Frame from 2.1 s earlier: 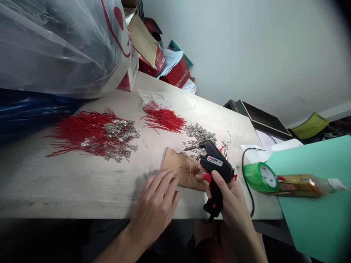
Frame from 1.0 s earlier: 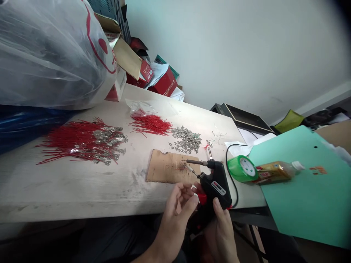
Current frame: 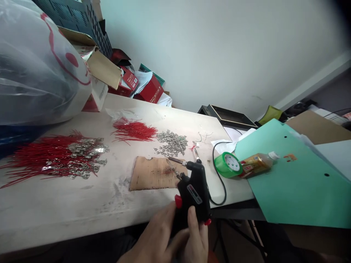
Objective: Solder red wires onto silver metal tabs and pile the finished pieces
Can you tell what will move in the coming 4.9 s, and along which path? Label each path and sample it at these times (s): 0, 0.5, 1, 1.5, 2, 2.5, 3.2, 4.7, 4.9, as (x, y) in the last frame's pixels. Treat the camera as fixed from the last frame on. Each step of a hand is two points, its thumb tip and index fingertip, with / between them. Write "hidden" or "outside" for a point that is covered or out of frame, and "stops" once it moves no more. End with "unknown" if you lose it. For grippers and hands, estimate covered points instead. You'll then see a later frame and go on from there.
black soldering gun with red trigger: (193, 194) (182, 183) (190, 195) (192, 197) stops
slim black soldering iron: (198, 159) (200, 164) (224, 157) (209, 169) stops
left hand: (185, 232)/(188, 204) (176, 213)/(166, 212) (176, 224)/(170, 218) (174, 226)/(173, 216) (173, 225)/(173, 216) (174, 225)/(174, 216) (175, 224)/(172, 217) stops
right hand: (187, 209)/(184, 197) (204, 172)/(209, 168) (229, 169)/(226, 159) (215, 177)/(213, 167) stops

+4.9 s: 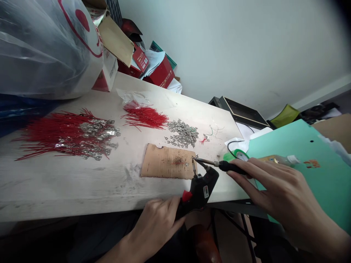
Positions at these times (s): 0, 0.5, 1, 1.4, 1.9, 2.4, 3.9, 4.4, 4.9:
black soldering gun with red trigger: (202, 191) (202, 191) (202, 191) (202, 191) (202, 190) (202, 190) hidden (201, 187) (227, 194)
slim black soldering iron: (224, 166) (224, 165) (228, 168) (225, 167) (225, 166) (235, 163) (214, 143) stops
right hand: (234, 175)/(232, 164) (234, 174)/(231, 164) (241, 179)/(237, 166) (235, 178)/(232, 166) (236, 177)/(231, 164) (244, 173)/(242, 161) (211, 144)/(216, 144) (235, 167)/(240, 167) (220, 227)/(213, 210)

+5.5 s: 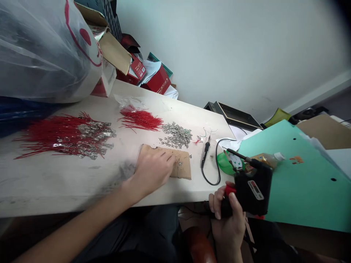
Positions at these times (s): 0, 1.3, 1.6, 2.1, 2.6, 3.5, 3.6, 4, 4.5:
black soldering gun with red trigger: (252, 190) (200, 187) stops
left hand: (172, 165)/(171, 167) (163, 165)/(165, 167) stops
right hand: (228, 190)/(225, 181) (189, 194)/(184, 200) (189, 193)/(186, 192) (190, 195)/(185, 194) (188, 194)/(184, 195) (188, 197)/(182, 206) (187, 197)/(182, 204) (188, 194)/(183, 199) (186, 197)/(182, 203)

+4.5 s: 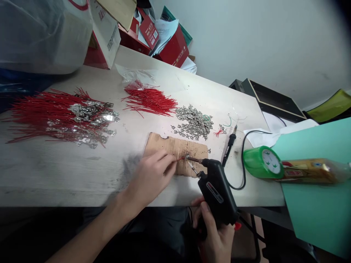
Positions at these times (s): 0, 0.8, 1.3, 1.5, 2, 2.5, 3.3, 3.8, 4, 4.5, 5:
black soldering gun with red trigger: (218, 192) (221, 196) (220, 198) (222, 200) (216, 200) (217, 201) hidden hidden hidden (239, 166) (240, 167)
short red wire: (180, 159) (181, 159) (181, 159) (180, 160) (181, 161) (180, 161) (178, 162) (48, 111) (41, 104) hidden hidden
silver metal tab: (187, 157) (187, 157) (187, 157) (187, 157) (187, 157) (187, 157) (185, 159) (60, 110) (53, 107) hidden hidden
left hand: (174, 162)/(177, 163) (173, 161)/(177, 163) (173, 162)/(176, 164) (173, 163)/(175, 166) (174, 163)/(173, 169) (173, 164)/(172, 169) (173, 167)/(173, 172) (41, 109)/(48, 114) (33, 106)/(43, 107) (151, 106)/(156, 103) (134, 106)/(140, 110)

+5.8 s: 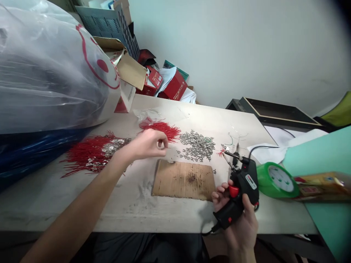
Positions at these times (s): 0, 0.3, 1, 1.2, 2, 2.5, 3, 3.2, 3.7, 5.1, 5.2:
black soldering gun with red trigger: (245, 183) (245, 183) (244, 183) (245, 183) (243, 183) (243, 183) (239, 186) (237, 185) (240, 185) (244, 186) (244, 186)
short red wire: (169, 149) (193, 178) (194, 178) (194, 179) (194, 176) (193, 175) (208, 198) (207, 199) (210, 196) (198, 174) (197, 174)
left hand: (162, 150)/(165, 150) (184, 176)/(189, 180) (190, 176)/(190, 181) (190, 176)/(190, 180) (187, 176)/(186, 179) (183, 178)/(183, 180) (202, 205)/(203, 203) (202, 206)/(202, 204) (211, 198)/(207, 201) (194, 176)/(188, 178) (193, 176)/(188, 178)
right hand: (245, 192)/(232, 183) (242, 191)/(229, 183) (242, 191)/(230, 183) (242, 192)/(230, 184) (240, 191)/(228, 183) (236, 192)/(226, 183) (215, 197)/(220, 184) (214, 196)/(219, 185) (217, 193)/(221, 184) (226, 192)/(230, 181) (226, 192)/(230, 181)

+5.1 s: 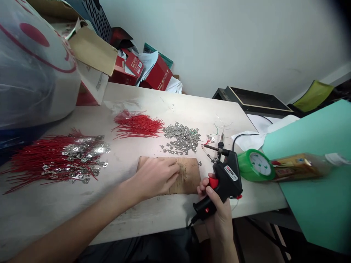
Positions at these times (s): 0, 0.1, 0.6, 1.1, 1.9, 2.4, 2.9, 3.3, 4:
short red wire: (182, 169) (181, 169) (181, 170) (180, 170) (176, 175) stops
left hand: (177, 172)/(172, 175) (176, 172)/(172, 174) (173, 172)/(172, 174) (172, 173)/(172, 175) (159, 146)/(162, 147) (161, 147)/(161, 149) (162, 146)/(163, 149) (164, 148)/(165, 146) (168, 151)/(167, 150)

